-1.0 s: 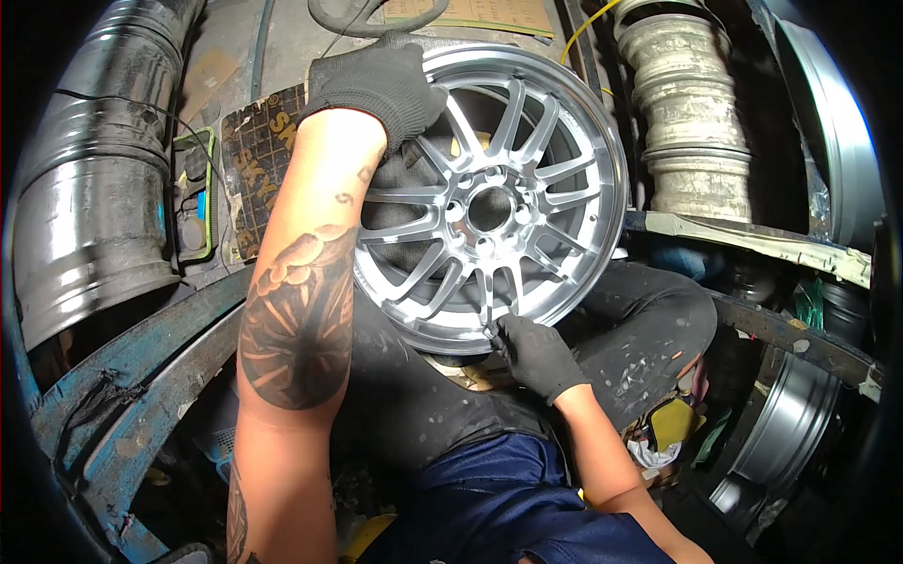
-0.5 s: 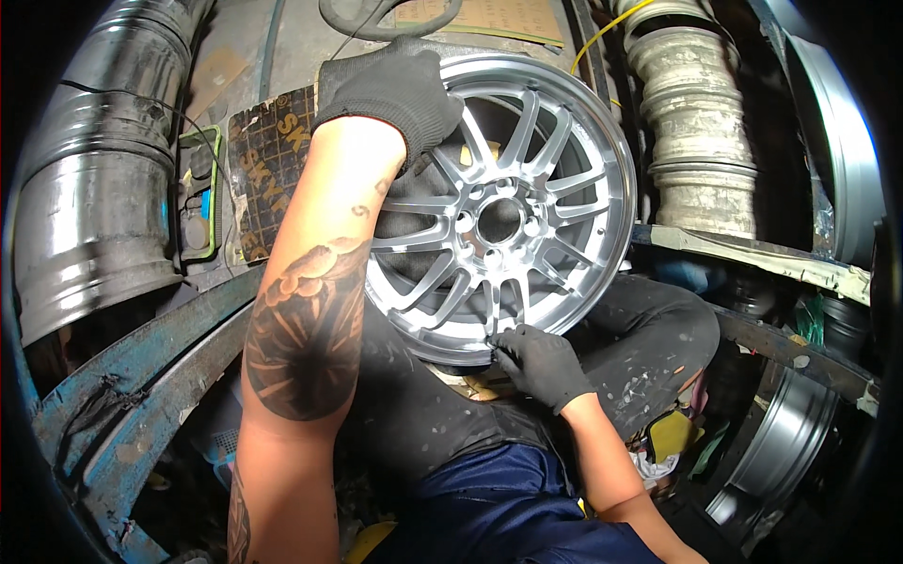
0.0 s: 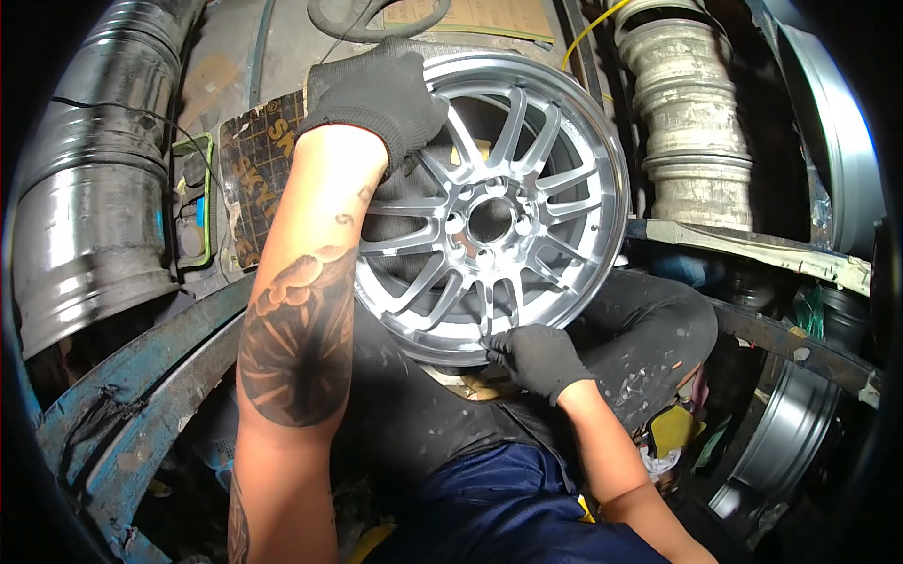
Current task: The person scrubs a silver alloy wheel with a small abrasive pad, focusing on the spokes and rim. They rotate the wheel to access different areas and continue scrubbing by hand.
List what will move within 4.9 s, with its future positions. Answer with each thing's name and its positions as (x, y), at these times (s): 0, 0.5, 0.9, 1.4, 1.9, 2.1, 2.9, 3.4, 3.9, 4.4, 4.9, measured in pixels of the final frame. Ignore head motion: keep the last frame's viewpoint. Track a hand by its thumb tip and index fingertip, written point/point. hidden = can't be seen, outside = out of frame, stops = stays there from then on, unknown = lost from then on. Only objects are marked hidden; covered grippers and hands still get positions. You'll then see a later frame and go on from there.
small abrasive pad: (488, 343) (481, 343) (489, 342) (472, 346) (499, 336) (510, 332) (494, 341) (517, 328) (516, 336) (492, 338) (467, 341)
right hand: (501, 356)/(498, 352) (484, 351)/(488, 344) (488, 351)/(487, 345) (484, 349)/(481, 342) (487, 354)/(491, 348) (510, 346)/(514, 346) (502, 351)/(503, 344) (522, 339)/(526, 330) (520, 350)/(522, 341) (498, 352)/(497, 346) (475, 351)/(478, 345)

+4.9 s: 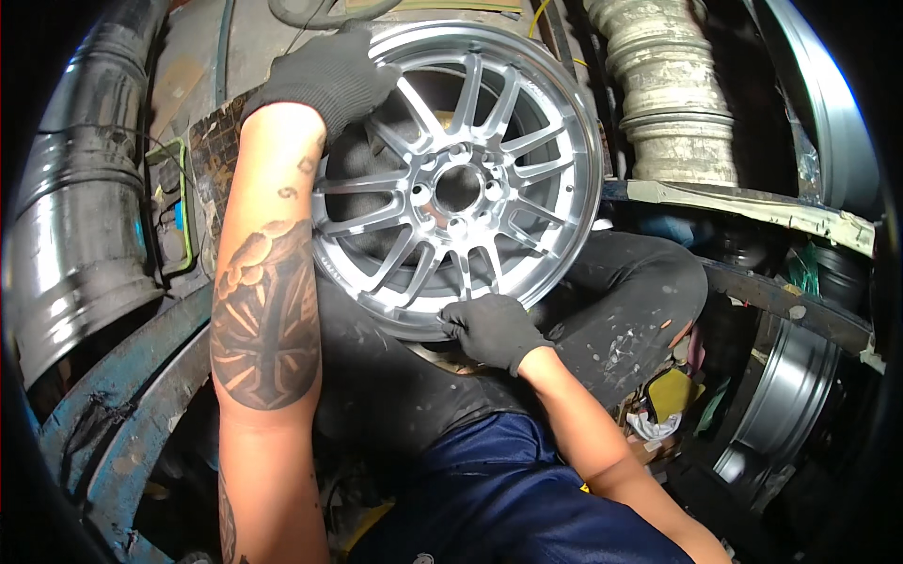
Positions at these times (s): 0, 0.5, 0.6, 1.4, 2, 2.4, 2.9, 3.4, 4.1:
small abrasive pad: (443, 316) (473, 310) (472, 311) (468, 317) (460, 312) (465, 314) (443, 319) (456, 309) (474, 311)
right hand: (451, 325)/(454, 319) (465, 319)/(472, 321) (449, 325)/(457, 322) (470, 321)/(472, 318) (467, 320)/(473, 314) (467, 326)/(473, 317) (457, 331)/(462, 325) (462, 323)/(471, 318) (470, 321)/(471, 321)

